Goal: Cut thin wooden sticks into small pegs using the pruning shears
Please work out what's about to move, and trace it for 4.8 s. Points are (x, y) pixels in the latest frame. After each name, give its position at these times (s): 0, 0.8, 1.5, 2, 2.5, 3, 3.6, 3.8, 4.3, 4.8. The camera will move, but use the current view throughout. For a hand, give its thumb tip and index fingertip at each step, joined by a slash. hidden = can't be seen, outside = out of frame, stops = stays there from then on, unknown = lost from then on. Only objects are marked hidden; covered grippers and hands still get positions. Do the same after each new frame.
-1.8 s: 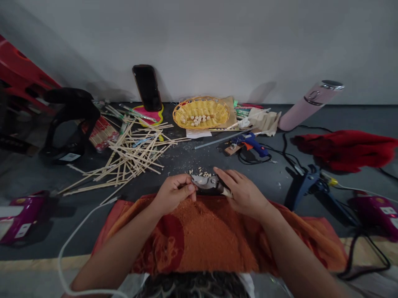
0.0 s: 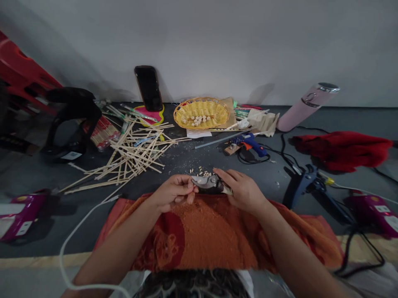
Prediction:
pruning shears with red and cream handles: (216, 185) (239, 169) stops
short thin wooden stick: (192, 185) (203, 190) (205, 194) (199, 189) (201, 190) (200, 192) (199, 187) (199, 187) (199, 188) (193, 173)
left hand: (197, 186)/(196, 191) (201, 190)/(202, 195) (203, 193)/(203, 199) (203, 191)/(203, 193) (204, 192)/(206, 193) (200, 193)/(202, 197) (204, 191)/(203, 191) (204, 190)/(204, 192) (205, 191)/(204, 194) (192, 175)/(198, 170)
right hand: (225, 187)/(215, 171) (229, 177)/(224, 177) (212, 193)/(208, 201) (211, 190)/(207, 194) (211, 191)/(207, 196) (209, 193)/(207, 197) (209, 191)/(207, 197) (212, 191)/(207, 196) (209, 194)/(207, 198) (217, 182)/(212, 181)

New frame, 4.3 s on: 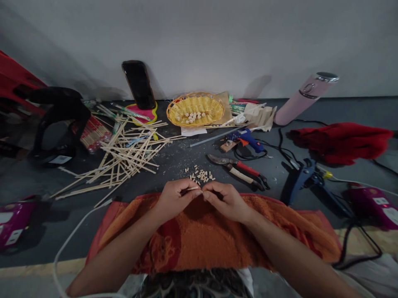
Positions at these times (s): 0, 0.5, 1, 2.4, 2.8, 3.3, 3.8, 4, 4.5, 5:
short thin wooden stick: (194, 188) (187, 172) (187, 173) (199, 191) stops
small wooden peg: hidden hidden (210, 173) (204, 190) (204, 192) (207, 183) (204, 190) stops
left hand: (200, 191)/(200, 194) (186, 175)/(192, 169) (186, 176)/(191, 170) (201, 190)/(203, 193) (202, 191)/(201, 197) (202, 191)/(203, 196) (201, 190)/(202, 196) (201, 190)/(201, 196) (202, 195)/(200, 191) (200, 192)/(198, 193)
right hand: (205, 194)/(202, 198) (213, 180)/(208, 180) (219, 176)/(209, 173) (208, 192)/(206, 190) (209, 191)/(205, 191) (213, 186)/(208, 186) (207, 192)/(205, 192) stops

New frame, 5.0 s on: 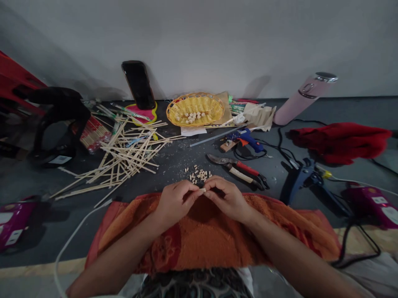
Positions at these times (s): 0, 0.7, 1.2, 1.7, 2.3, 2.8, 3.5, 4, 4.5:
pruning shears with red and cream handles: (235, 167) (235, 167) (235, 167) (235, 167) (234, 166) (228, 167) (207, 177) (207, 179) (208, 182)
short thin wooden stick: (200, 190) (200, 189) (199, 189) (195, 182) (191, 179) (189, 176) (182, 173) (185, 179) (185, 180)
small wooden peg: (204, 190) (203, 189) (203, 188) (208, 180) hidden hidden hidden hidden hidden
left hand: (200, 192)/(198, 193) (198, 191)/(198, 191) (197, 191)/(198, 192) (194, 185)/(195, 186) (191, 180)/(191, 183) (189, 176)/(188, 181) (183, 173)/(181, 177) (188, 178)/(185, 182) (190, 182)/(189, 185)
right hand: (207, 192)/(206, 193) (206, 190)/(204, 192) (206, 190)/(204, 191) (213, 183)/(208, 183) (232, 173)/(237, 170) (224, 177)/(232, 179) (224, 191)/(211, 182) (218, 190)/(211, 180) (219, 191)/(210, 170)

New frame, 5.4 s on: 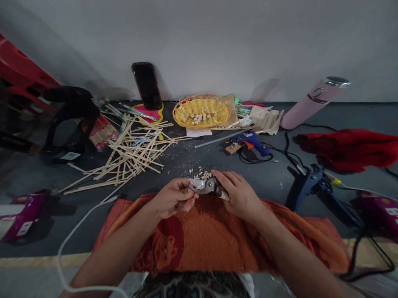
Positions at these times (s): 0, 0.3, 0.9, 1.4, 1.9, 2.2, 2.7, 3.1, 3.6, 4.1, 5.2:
short thin wooden stick: (190, 189) (189, 184) (191, 184) (191, 185) (191, 190) (193, 181) (191, 186) (191, 188) (189, 189) (189, 186) (189, 183)
left hand: (197, 193)/(196, 195) (195, 184)/(196, 191) (195, 183)/(193, 189) (195, 185)/(195, 191) (195, 192)/(195, 198) (197, 182)/(194, 185) (197, 188)/(196, 191) (198, 192)/(195, 194) (197, 193)/(195, 198) (195, 188)/(195, 193) (196, 184)/(195, 190)

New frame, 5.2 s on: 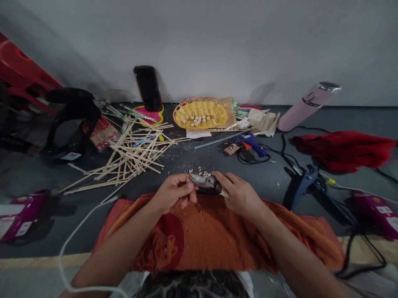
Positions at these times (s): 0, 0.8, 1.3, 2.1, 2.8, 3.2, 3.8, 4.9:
pruning shears with red and cream handles: (214, 185) (213, 185) (214, 181) (215, 189) (238, 170) (236, 175) (241, 174) (241, 174)
short thin wooden stick: (190, 183) (190, 184) (193, 181) (191, 188) (195, 184) (204, 191) (205, 196) (202, 191)
left hand: (196, 184)/(195, 189) (195, 183)/(195, 190) (197, 181)/(196, 184) (195, 191)/(194, 199) (196, 183)/(196, 189) (203, 192)/(203, 196) (202, 197)/(203, 202) (203, 191)/(206, 195)
right hand: (224, 190)/(213, 174) (225, 191)/(213, 174) (226, 187)/(216, 168) (225, 192)/(212, 174) (235, 178)/(238, 161) (231, 177)/(226, 172) (210, 197)/(210, 205) (215, 189)/(211, 184)

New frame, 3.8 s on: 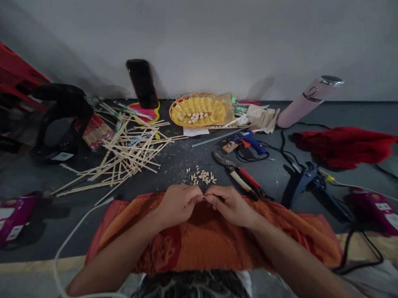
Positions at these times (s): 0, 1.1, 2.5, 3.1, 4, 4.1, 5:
short thin wooden stick: (203, 196) (199, 191) (190, 178) (190, 176) (196, 191) (196, 190) (199, 194)
left hand: (199, 197)/(200, 202) (200, 191)/(203, 195) (190, 179)/(191, 180) (190, 178)/(190, 178) (203, 193)/(202, 196) (203, 192)/(202, 195) (202, 194)/(203, 198)
right hand: (207, 197)/(207, 205) (212, 188)/(208, 183) (227, 186)/(226, 196) (213, 183)/(208, 177) (210, 195)/(207, 190) (211, 195)/(208, 193) (209, 194)/(207, 198)

